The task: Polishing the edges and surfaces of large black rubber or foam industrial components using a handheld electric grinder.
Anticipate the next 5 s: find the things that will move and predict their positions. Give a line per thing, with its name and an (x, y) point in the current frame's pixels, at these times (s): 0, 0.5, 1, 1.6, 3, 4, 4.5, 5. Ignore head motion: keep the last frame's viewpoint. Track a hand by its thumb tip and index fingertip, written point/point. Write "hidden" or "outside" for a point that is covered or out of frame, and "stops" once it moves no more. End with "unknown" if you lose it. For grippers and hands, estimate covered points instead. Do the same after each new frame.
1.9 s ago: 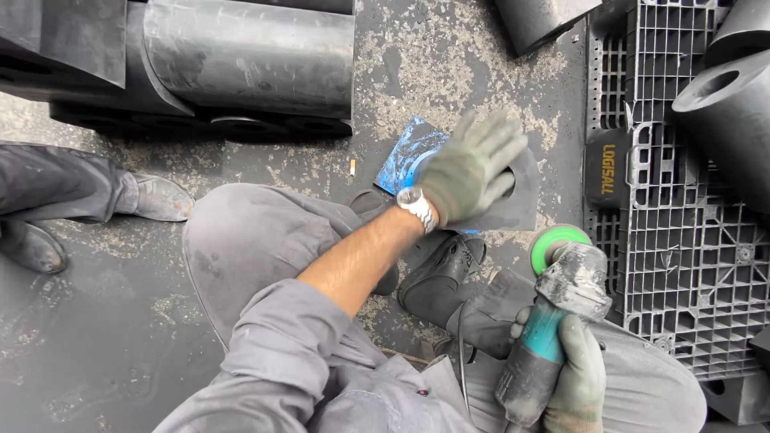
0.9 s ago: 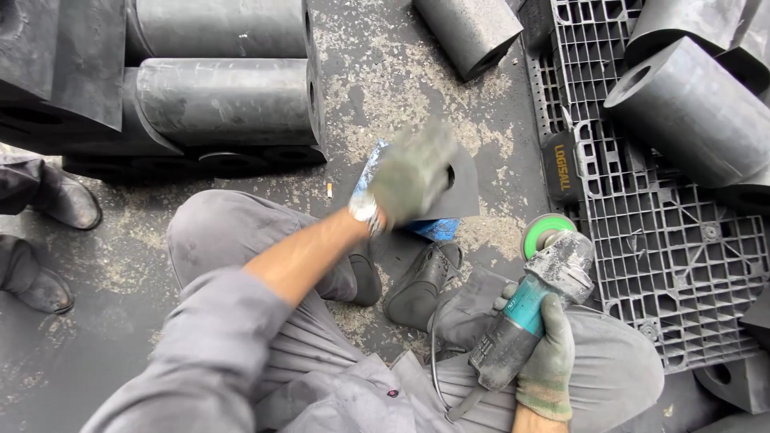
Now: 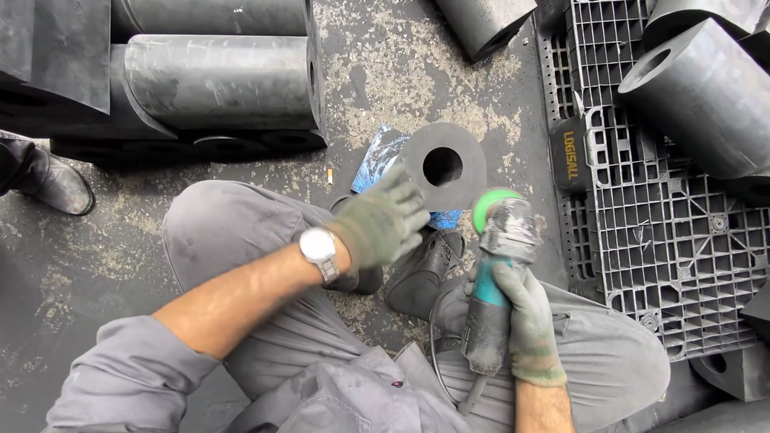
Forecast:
teal angle grinder with green disc: (496, 279) (460, 259) (469, 255) (486, 255) (518, 273) (555, 290) (548, 291) (545, 288)
left hand: (421, 236)/(427, 203) (423, 143)/(423, 127) (420, 140)/(426, 123) (420, 142)/(427, 123) (417, 142)/(421, 118) (463, 254)/(468, 201) (435, 269)/(446, 217) (452, 251)/(474, 200)
right hand: (503, 267)/(483, 265) (458, 249)/(449, 247) (467, 248)/(460, 248) (488, 241)/(476, 239) (528, 256)/(512, 249) (581, 277)/(548, 271) (571, 279)/(544, 269) (567, 273)/(542, 265)

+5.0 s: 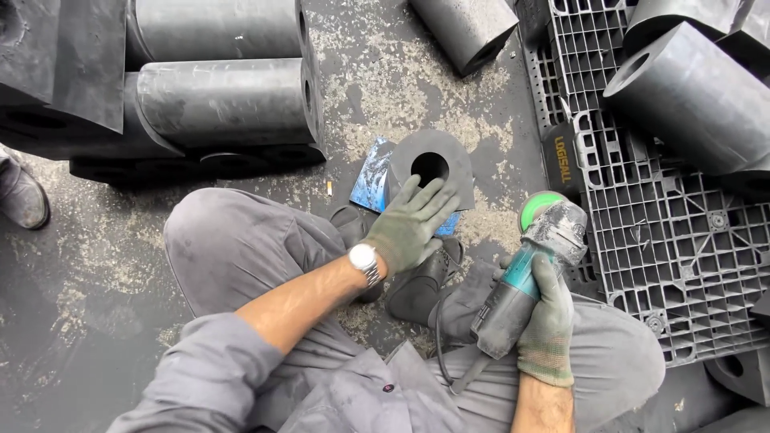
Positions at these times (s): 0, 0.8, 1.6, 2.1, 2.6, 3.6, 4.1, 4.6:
teal angle grinder with green disc: (526, 273) (501, 273) (464, 255) (477, 254) (480, 250) (474, 255) (478, 251) (480, 258)
left hand: (439, 245)/(456, 195) (425, 245)/(440, 198) (394, 172)/(380, 150) (392, 175)/(381, 145) (393, 176)/(379, 150) (398, 177)/(384, 159) (399, 177)/(383, 157) (393, 176)/(380, 158)
right hand: (544, 257)/(523, 253) (511, 258)/(492, 253) (470, 241)/(454, 244) (486, 235)/(470, 236) (489, 232)/(472, 231) (483, 238)/(466, 246) (484, 235)/(466, 242) (486, 243)/(468, 250)

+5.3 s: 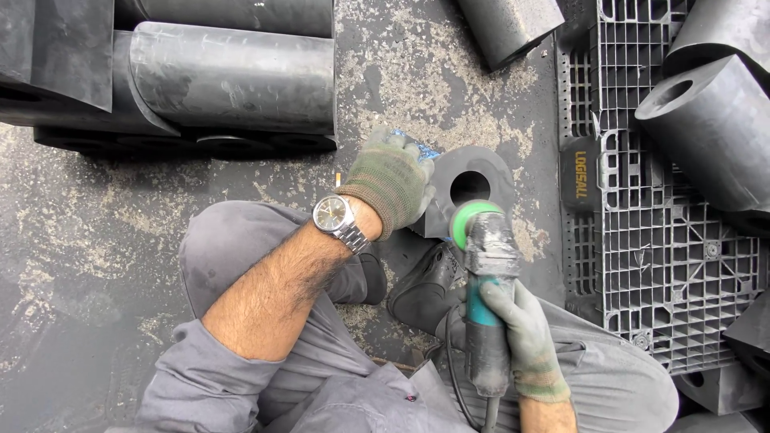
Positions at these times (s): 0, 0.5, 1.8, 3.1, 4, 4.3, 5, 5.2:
teal angle grinder with green disc: (486, 295) (488, 284) (551, 346) (543, 344) (499, 344) (498, 339) (487, 326) (496, 336)
left hand: (433, 193)/(417, 174) (431, 177)/(414, 163) (520, 274)/(533, 225) (487, 285)/(506, 236) (495, 391)/(475, 388) (494, 388)/(471, 389) (487, 376)/(461, 383) (490, 380)/(468, 382)
right hand: (490, 286)/(476, 284) (489, 275)/(476, 271) (577, 341)/(543, 320) (565, 342)/(531, 321) (498, 343)/(484, 332) (500, 336)/(487, 326) (484, 323)/(473, 313) (496, 331)/(483, 321)

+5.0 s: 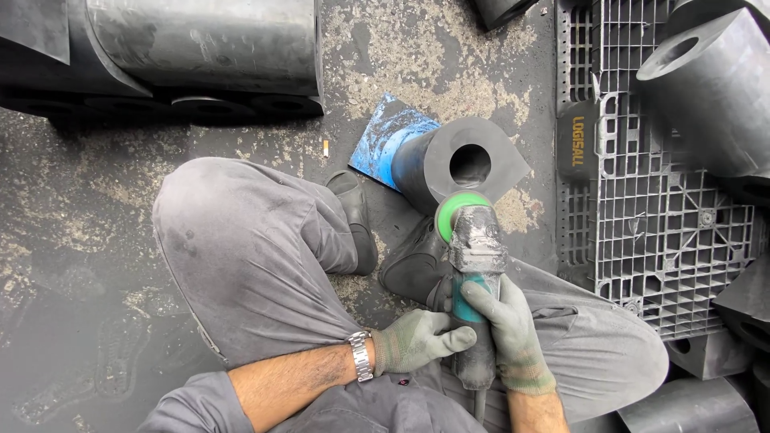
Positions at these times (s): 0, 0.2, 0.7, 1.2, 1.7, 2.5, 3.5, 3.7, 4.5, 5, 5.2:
teal angle grinder with green disc: (473, 289) (482, 299) (479, 293) (478, 283) (469, 277) (463, 269) (462, 260) (478, 282) (465, 251) (462, 249) (506, 296)
left hand: (472, 338)/(446, 348) (475, 343)/(452, 347) (474, 340)/(444, 346) (475, 335)/(448, 342) (468, 328)/(447, 337) (464, 320)/(441, 331) (459, 306)/(446, 317) (470, 327)/(451, 331) (459, 289)/(446, 306) (454, 285)/(438, 308) (485, 340)/(451, 351)
right hand: (470, 285)/(458, 275) (482, 292)/(469, 284) (480, 288)/(470, 280) (478, 279)/(465, 273) (465, 272)/(455, 265) (461, 265)/(449, 259) (458, 256)/(446, 250) (477, 277)/(462, 269) (462, 247)/(448, 247) (459, 244)/(446, 241) (510, 289)/(487, 285)

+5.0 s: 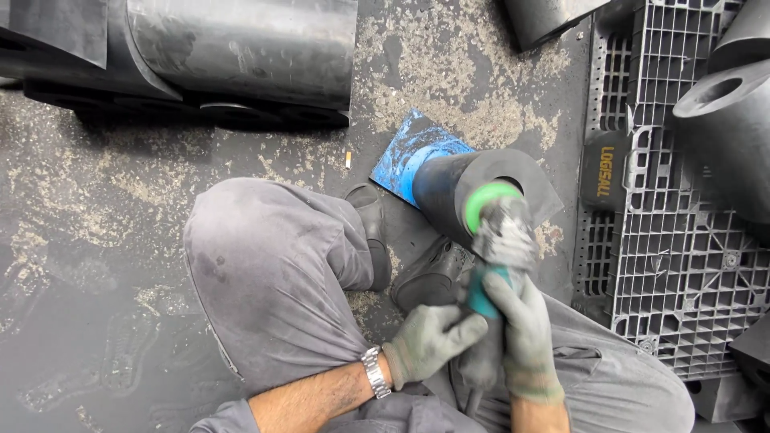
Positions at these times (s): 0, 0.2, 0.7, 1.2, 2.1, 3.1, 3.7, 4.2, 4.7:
teal angle grinder with green disc: (493, 283) (532, 333) (506, 321) (503, 319) (541, 340) (512, 307) (512, 329) (554, 334) (565, 338)
black D-shaped rubber block with bore: (484, 194) (484, 194) (484, 194) (484, 194) (484, 194) (484, 194) (484, 194) (484, 194) (494, 175)
left hand: (483, 320)/(461, 337) (509, 377)/(469, 380) (496, 372)/(464, 379) (494, 372)/(471, 379) (504, 386)/(489, 375) (501, 360)/(485, 354) (500, 388)/(482, 372) (486, 309)/(485, 261) (569, 220)/(585, 168)
right hand: (491, 278)/(477, 272) (537, 328)/(512, 319) (509, 318)/(492, 312) (505, 315)/(492, 303) (546, 337)/(523, 326) (506, 302)/(493, 294) (512, 326)/(499, 312) (567, 336)/(542, 313) (592, 333)/(562, 310)

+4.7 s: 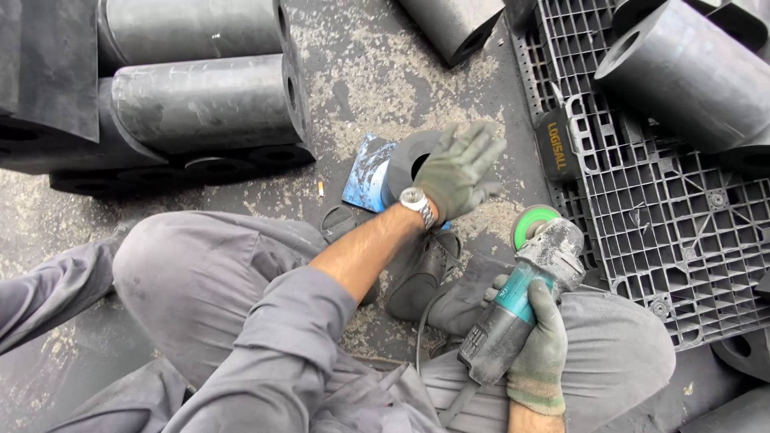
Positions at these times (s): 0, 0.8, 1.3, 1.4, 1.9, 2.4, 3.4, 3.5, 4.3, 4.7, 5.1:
teal angle grinder with green disc: (522, 295) (519, 302) (528, 243) (527, 236) (510, 240) (497, 241) (499, 243) (479, 248) (561, 218) (579, 212) (534, 218)
black D-shaped rubber block with bore: (426, 166) (431, 170) (431, 170) (429, 169) (424, 167) (423, 166) (423, 167) (422, 166) (438, 170) (417, 168) (405, 187)
left hand: (501, 187)/(502, 138) (451, 258)/(458, 204) (436, 242)/(430, 188) (432, 229)/(407, 156) (406, 223)/(400, 140) (404, 227)/(393, 138) (402, 228)/(392, 138) (403, 228)/(393, 139) (426, 239)/(420, 183) (453, 173)/(409, 159) (350, 133)/(344, 167)
right hand: (542, 282)/(515, 270) (538, 289)/(513, 276) (537, 221)/(516, 220) (528, 216)/(510, 221) (507, 224)/(495, 227) (489, 230)/(478, 232) (492, 225)/(484, 231) (478, 232)/(469, 236) (579, 193)/(551, 195) (603, 185)/(572, 183) (549, 201)/(525, 198)

